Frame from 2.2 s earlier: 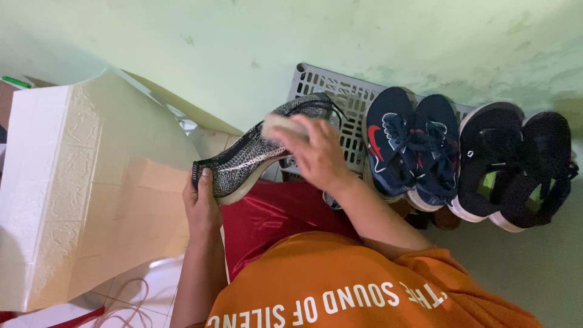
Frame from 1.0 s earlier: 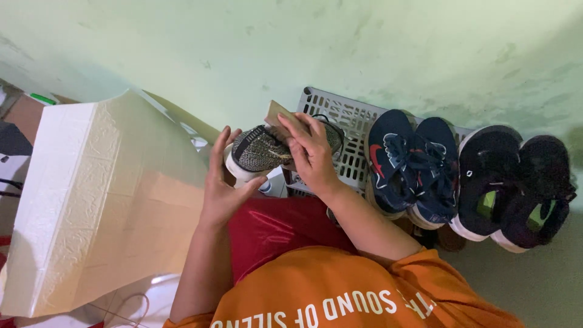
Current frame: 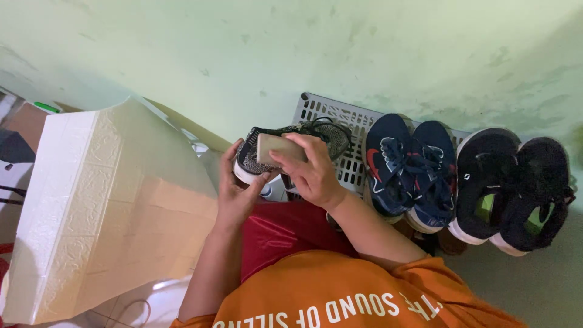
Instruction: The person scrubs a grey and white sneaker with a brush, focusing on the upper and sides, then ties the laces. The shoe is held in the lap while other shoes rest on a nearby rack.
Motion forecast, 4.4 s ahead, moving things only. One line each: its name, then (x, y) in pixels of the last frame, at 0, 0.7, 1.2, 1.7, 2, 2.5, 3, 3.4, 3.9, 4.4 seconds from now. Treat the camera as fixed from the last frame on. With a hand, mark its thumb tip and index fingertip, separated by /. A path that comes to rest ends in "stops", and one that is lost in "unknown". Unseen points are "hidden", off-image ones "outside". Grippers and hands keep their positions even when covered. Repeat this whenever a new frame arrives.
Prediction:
grey and white knit sneaker: (291, 146) (292, 141) (285, 151) (281, 146) (282, 150) (293, 140) (284, 151) (303, 143) (289, 162) (293, 145)
beige scrub brush: (278, 149) (261, 173) (286, 152) (290, 157) (300, 154) (266, 198) (313, 121) (258, 179) (326, 117) (251, 193)
left hand: (267, 176)/(236, 142) (267, 180)/(237, 140) (266, 182)/(238, 147) (258, 171)/(232, 142) (263, 179)/(237, 145) (277, 200)/(235, 138) (267, 191)/(229, 150) (274, 194)/(263, 171) (271, 196)/(253, 169) (267, 194)/(246, 157)
right hand: (284, 167)/(270, 156) (261, 181)/(255, 165) (291, 166)/(278, 155) (297, 165)/(283, 152) (310, 167)/(299, 148) (277, 216)/(258, 207) (317, 134)/(311, 121) (267, 189)/(246, 183) (328, 130)/(315, 114) (263, 202)/(239, 201)

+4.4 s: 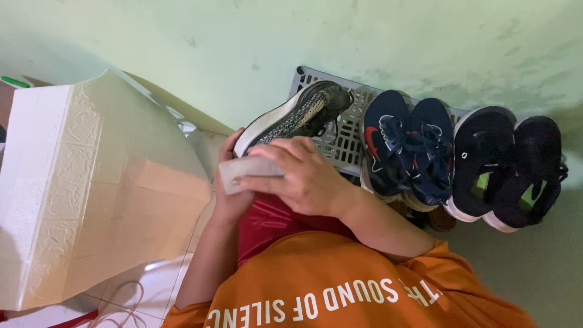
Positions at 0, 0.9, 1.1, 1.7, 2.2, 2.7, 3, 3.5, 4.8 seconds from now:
grey and white knit sneaker: (291, 121) (289, 123) (290, 124) (279, 123) (270, 125) (267, 136) (262, 134) (262, 138) (255, 141)
beige scrub brush: (250, 172) (249, 168) (274, 144) (304, 119) (290, 128) (306, 119) (282, 144) (320, 105) (281, 131)
left hand: (265, 173)/(242, 134) (267, 176)/(252, 146) (262, 173)/(245, 147) (244, 152)/(247, 150) (222, 153)/(233, 168) (230, 162)/(232, 151) (220, 167)/(223, 154) (226, 173)/(229, 162) (202, 154)/(211, 166)
right hand: (262, 182)/(237, 180) (258, 180)/(238, 175) (279, 155)/(266, 146) (308, 131)/(297, 120) (290, 137)/(276, 127) (314, 132)/(295, 123) (287, 154)/(274, 145) (324, 117)/(314, 101) (286, 141)/(267, 129)

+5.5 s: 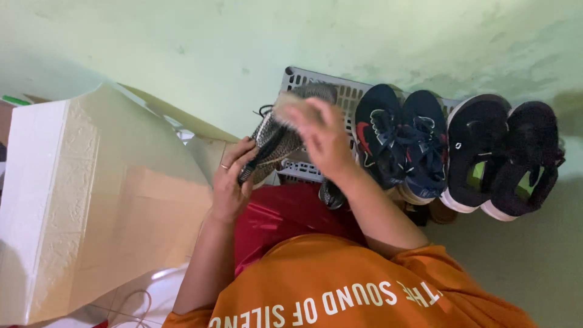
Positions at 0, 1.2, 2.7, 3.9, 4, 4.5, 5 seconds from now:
grey and white knit sneaker: (278, 138) (279, 118) (265, 139) (295, 131) (303, 129) (307, 125) (313, 128)
beige scrub brush: (296, 111) (262, 151) (309, 75) (392, 78) (414, 80) (407, 94) (413, 98)
left hand: (253, 164)/(258, 150) (258, 169)/(232, 131) (242, 188)/(219, 161) (268, 174)/(266, 151) (273, 169)/(272, 149) (290, 165)/(281, 148) (309, 131)/(308, 114)
right hand: (303, 121)/(289, 110) (265, 160)/(251, 151) (313, 90)/(309, 67) (400, 95)/(387, 69) (416, 98)/(410, 73) (409, 109)/(401, 89) (346, 98)/(338, 85)

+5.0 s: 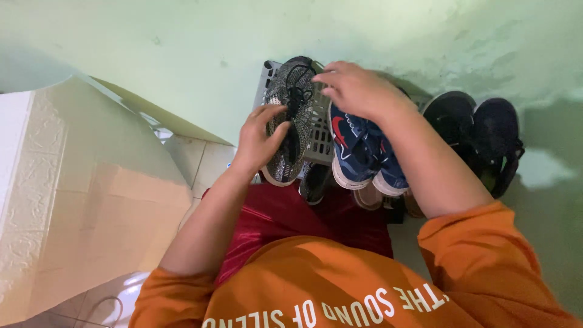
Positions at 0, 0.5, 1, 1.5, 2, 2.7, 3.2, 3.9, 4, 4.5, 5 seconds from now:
grey and white knit sneaker: (291, 121) (288, 122) (282, 122) (281, 125) (278, 125) (277, 124) stops
left hand: (288, 124)/(287, 107) (274, 117)/(280, 94) (261, 122)/(264, 89) (269, 104)/(271, 96) (258, 97)/(252, 83) (263, 91)/(252, 71) (257, 93)/(254, 76) (274, 92)/(266, 72) (274, 90)/(273, 75) (276, 73)/(275, 64) (274, 60)/(277, 62)
right hand: (324, 92)/(316, 80) (302, 101)/(303, 95) (278, 74)/(271, 69) (284, 74)/(280, 68) (286, 83)/(271, 66) (281, 78)/(271, 60) (279, 78)/(276, 70) (283, 73)/(267, 39) (282, 77)/(265, 35) (291, 75)/(271, 23) (282, 74)/(266, 28)

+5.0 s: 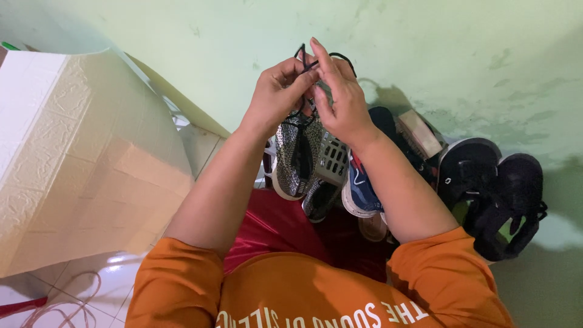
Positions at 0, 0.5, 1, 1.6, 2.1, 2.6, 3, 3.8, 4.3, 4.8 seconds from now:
left hand: (314, 75)/(316, 78) (309, 71)/(309, 75) (297, 75)/(303, 62) (305, 72)/(313, 69) (278, 65)/(284, 56) (326, 104)/(331, 101) (305, 80)/(315, 73) (307, 95)/(306, 97) (306, 93)/(313, 84) (288, 91)/(302, 81)
right hand: (317, 90)/(314, 43) (336, 75)/(329, 64) (318, 102)/(315, 112) (326, 87)/(322, 102) (347, 61)/(329, 50) (328, 84)/(311, 55) (320, 86)/(314, 53) (312, 98)/(299, 82) (314, 99)/(305, 85) (331, 94)/(329, 96)

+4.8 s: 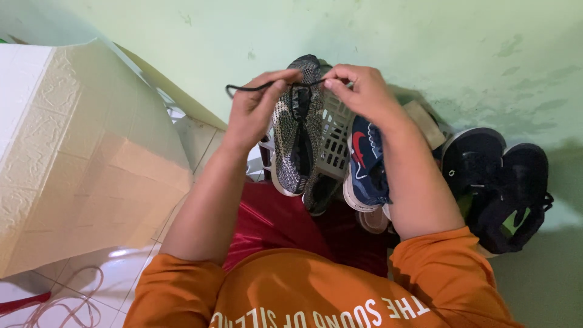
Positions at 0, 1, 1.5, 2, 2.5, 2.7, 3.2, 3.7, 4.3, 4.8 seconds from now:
left hand: (283, 83)/(298, 72) (286, 124)/(287, 113) (288, 122)/(291, 120) (284, 128)/(287, 126) (282, 127)/(283, 129) (276, 115)/(271, 126) (279, 88)/(285, 89) (296, 91)/(296, 89) (296, 98)/(297, 90) (307, 104)/(302, 95)
right hand: (329, 85)/(327, 86) (310, 124)/(306, 117) (314, 114)/(318, 117) (322, 121)/(326, 122) (321, 120)/(325, 124) (318, 108)/(326, 117) (319, 86)/(320, 101) (318, 82)/(314, 88) (305, 96)/(299, 95) (305, 98)/(296, 95)

